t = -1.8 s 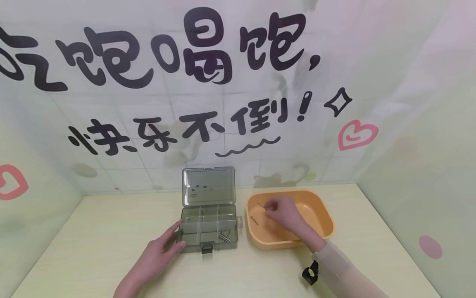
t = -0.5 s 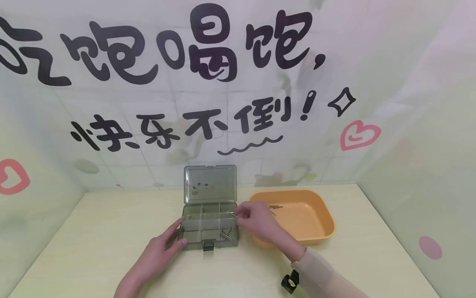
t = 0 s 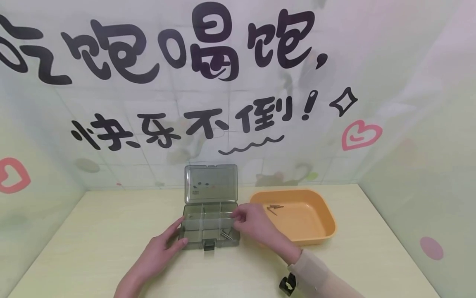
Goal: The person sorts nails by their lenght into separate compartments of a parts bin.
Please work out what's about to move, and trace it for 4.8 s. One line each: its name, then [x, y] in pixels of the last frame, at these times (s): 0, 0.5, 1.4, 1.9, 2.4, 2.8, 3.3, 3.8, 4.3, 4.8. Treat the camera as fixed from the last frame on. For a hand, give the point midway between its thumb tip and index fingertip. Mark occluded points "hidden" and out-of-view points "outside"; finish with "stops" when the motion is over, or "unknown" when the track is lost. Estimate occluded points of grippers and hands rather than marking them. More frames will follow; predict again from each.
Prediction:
long metal nail: [230, 217] [229, 217] [226, 233] hidden hidden hidden hidden hidden hidden hidden
right hand: [228, 221] [227, 220] [255, 200] [266, 202] [266, 208] [267, 211] [267, 213] [266, 212] [266, 214] [266, 209]

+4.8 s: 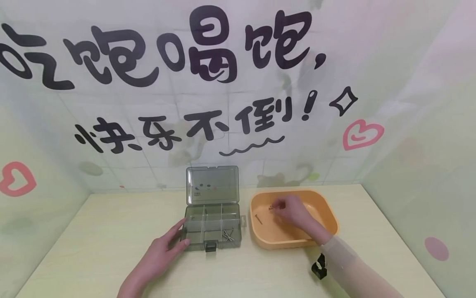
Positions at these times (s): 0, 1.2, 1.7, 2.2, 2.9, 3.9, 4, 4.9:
short metal nail: [271, 208] [245, 206] [228, 212] [216, 218] [214, 219] hidden hidden hidden
right hand: [267, 210] [242, 208] [223, 215] [210, 220] [209, 220] [242, 204] [245, 204] [275, 206]

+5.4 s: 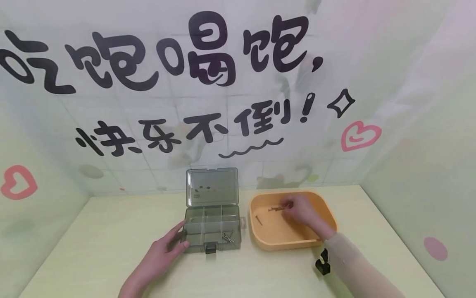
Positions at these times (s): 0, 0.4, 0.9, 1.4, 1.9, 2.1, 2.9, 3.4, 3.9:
short metal nail: [281, 209] [280, 210] [278, 211] [277, 211] [273, 211] [271, 212] [254, 208] [237, 210] [221, 216]
right hand: [276, 209] [275, 212] [273, 214] [273, 215] [267, 214] [265, 213] [249, 210] [232, 212] [217, 219]

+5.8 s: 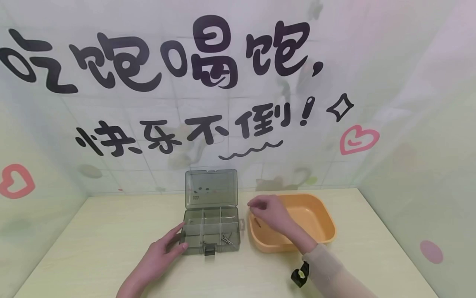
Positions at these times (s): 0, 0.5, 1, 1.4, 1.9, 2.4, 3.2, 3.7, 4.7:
short metal nail: [270, 213] [270, 213] [270, 213] [270, 213] [271, 214] [272, 216] [272, 216] [271, 213] [250, 213]
right hand: [242, 208] [261, 206] [269, 207] [270, 211] [268, 214] [267, 216] [266, 217] [265, 212] [244, 212]

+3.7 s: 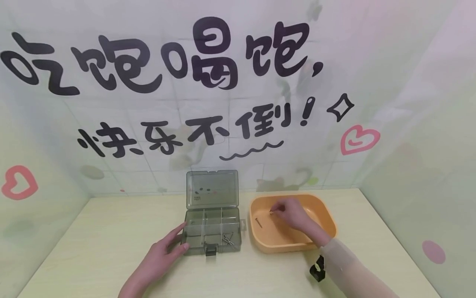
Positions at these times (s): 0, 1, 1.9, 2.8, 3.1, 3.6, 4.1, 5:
short metal nail: [271, 214] [251, 214] [226, 219] [212, 225] [210, 226] hidden hidden hidden
right hand: [266, 212] [244, 212] [221, 220] [207, 227] [206, 227] [217, 214] [247, 205] [266, 214]

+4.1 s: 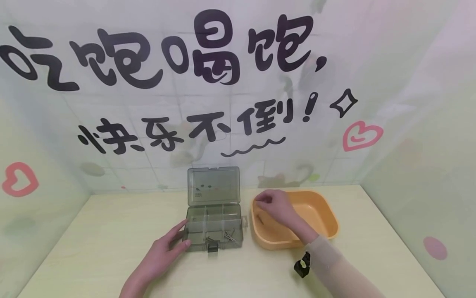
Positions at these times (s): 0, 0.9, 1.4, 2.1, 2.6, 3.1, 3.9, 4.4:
short metal nail: [275, 209] [275, 209] [275, 209] [275, 212] [275, 212] [274, 211] [263, 207] [252, 209]
right hand: [249, 202] [268, 211] [268, 212] [268, 213] [269, 212] [267, 211] [254, 207] [244, 209]

